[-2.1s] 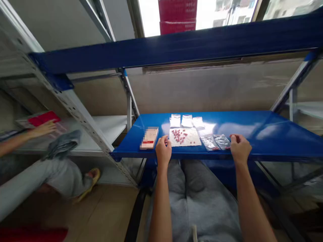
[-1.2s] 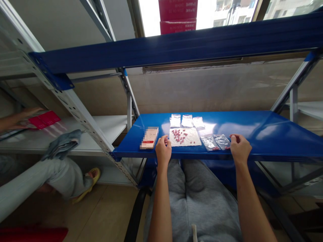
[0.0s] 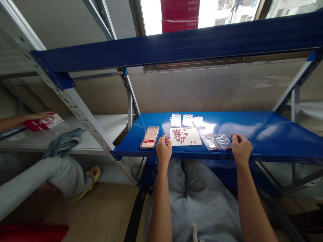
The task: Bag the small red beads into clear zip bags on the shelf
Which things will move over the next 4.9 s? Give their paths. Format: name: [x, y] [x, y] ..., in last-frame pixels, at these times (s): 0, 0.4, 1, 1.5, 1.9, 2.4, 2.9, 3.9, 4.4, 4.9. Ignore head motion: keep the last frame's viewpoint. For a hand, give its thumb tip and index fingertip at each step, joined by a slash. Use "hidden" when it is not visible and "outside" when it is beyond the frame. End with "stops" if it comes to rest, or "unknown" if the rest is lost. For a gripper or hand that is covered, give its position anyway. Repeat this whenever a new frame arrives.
clear zip bag: [199, 121] [199, 121] [199, 121] [198, 119] [187, 134] [184, 139] [184, 139] [184, 142] stops
left hand: [168, 139]/[169, 135] [167, 139]/[169, 134] [195, 124]/[197, 120] [197, 120]/[192, 116] [182, 137]/[183, 130] [189, 143]/[182, 131] [193, 142]/[183, 131] [189, 145]/[183, 137] stops
right hand: [235, 137]/[231, 136] [231, 130]/[228, 129] [204, 126]/[204, 121] [203, 122]/[201, 120] [191, 130]/[189, 129] [185, 139]/[190, 140] [187, 137]/[188, 143] [196, 138]/[195, 139] [190, 137]/[189, 140] [193, 141]/[192, 142]

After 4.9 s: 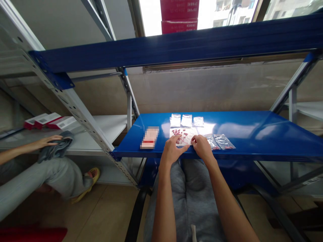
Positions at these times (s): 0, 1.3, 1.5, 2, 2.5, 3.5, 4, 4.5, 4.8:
clear zip bag: [182, 142] [178, 142] [177, 143] [178, 142] [179, 146] [177, 145] [176, 146] stops
left hand: [188, 145]/[183, 135] [183, 145]/[179, 136] [183, 145]/[179, 136] [184, 145]/[180, 135] [184, 143]/[181, 135] [183, 142]/[180, 135] [182, 141]/[178, 135] stops
right hand: [193, 141]/[191, 142] [187, 137]/[184, 136] [187, 135]/[185, 135] [185, 135]/[183, 136] [186, 136]/[183, 137] [186, 135]/[185, 137] [187, 139]/[183, 139] [186, 139]/[183, 139] [186, 135]/[184, 137]

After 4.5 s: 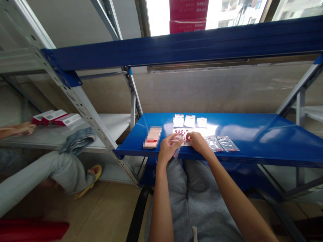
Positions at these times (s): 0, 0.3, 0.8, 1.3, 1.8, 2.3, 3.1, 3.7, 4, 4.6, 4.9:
clear zip bag: [178, 146] [178, 146] [178, 146] [177, 146] [177, 146] [181, 145] [188, 145] [191, 142] [190, 142] [192, 145] [192, 145]
left hand: [183, 140]/[179, 134] [183, 140]/[179, 134] [185, 140]/[182, 134] [183, 140]/[179, 134] [182, 140]/[179, 134] [188, 141]/[185, 135] [187, 136]/[187, 136] [187, 136]/[186, 137] [187, 135]/[186, 136] [190, 137]/[190, 137] [190, 137]/[190, 138]
right hand: [189, 139]/[186, 139] [189, 136]/[187, 137] [181, 136]/[183, 141] [189, 139]/[186, 140] [189, 140]/[186, 141] [184, 134]/[185, 138] [192, 142]/[192, 140] [194, 136]/[196, 135] [192, 136]/[192, 134] [191, 137]/[191, 139] [190, 137]/[191, 140]

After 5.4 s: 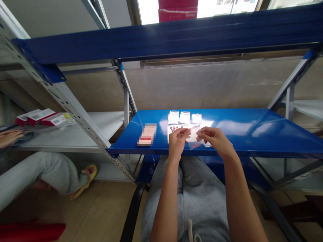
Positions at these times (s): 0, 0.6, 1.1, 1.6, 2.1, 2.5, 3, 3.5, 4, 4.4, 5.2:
clear zip bag: [195, 137] [232, 131] [229, 133] [233, 136] stops
clear zip bag: [185, 118] [185, 118] [185, 118] [185, 118] [185, 117] [186, 122] [188, 137] [180, 136] [175, 137] [172, 138] [171, 140]
left hand: [191, 130]/[190, 130] [225, 125]/[224, 125] [221, 127]/[222, 125] [180, 119]/[179, 116] [182, 118]/[182, 115] [186, 115]/[186, 109] [183, 136]/[181, 135] [186, 142]/[181, 125] [182, 139]/[177, 129] [178, 140]/[172, 132] [176, 144]/[171, 135]
right hand: [197, 134]/[197, 136] [231, 129]/[234, 132] [234, 132]/[235, 135] [195, 119]/[195, 117] [190, 118]/[189, 116] [194, 112]/[194, 113] [192, 128]/[193, 125] [179, 131]/[183, 133] [178, 130]/[180, 140] [181, 134]/[179, 135] [181, 139]/[178, 139]

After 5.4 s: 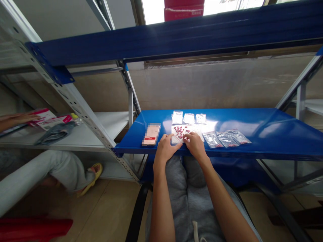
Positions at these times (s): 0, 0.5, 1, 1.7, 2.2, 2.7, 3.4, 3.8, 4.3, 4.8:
left hand: [180, 144]/[175, 135] [180, 144]/[175, 135] [181, 144]/[175, 135] [185, 143]/[180, 134] [184, 143]/[178, 134] [182, 143]/[176, 134] [182, 143]/[176, 134] [182, 143]/[176, 134] [186, 145]/[182, 134] [184, 144]/[177, 134]
right hand: [185, 139]/[182, 139] [185, 139]/[183, 139] [186, 138]/[184, 139] [185, 134]/[184, 136] [193, 137]/[189, 136] [191, 139]/[188, 137] [187, 139]/[186, 140] [186, 142]/[187, 144] [182, 136]/[184, 141] [190, 138]/[189, 138]

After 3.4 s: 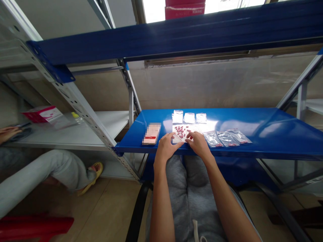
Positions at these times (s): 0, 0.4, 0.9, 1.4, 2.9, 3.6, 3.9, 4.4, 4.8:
right hand: [187, 139]/[187, 139] [186, 142]/[188, 143] [183, 135]/[185, 141] [191, 137]/[189, 138] [182, 133]/[181, 135] [187, 135]/[185, 134] [187, 134]/[185, 135] [188, 133]/[185, 134] [181, 134]/[179, 137]

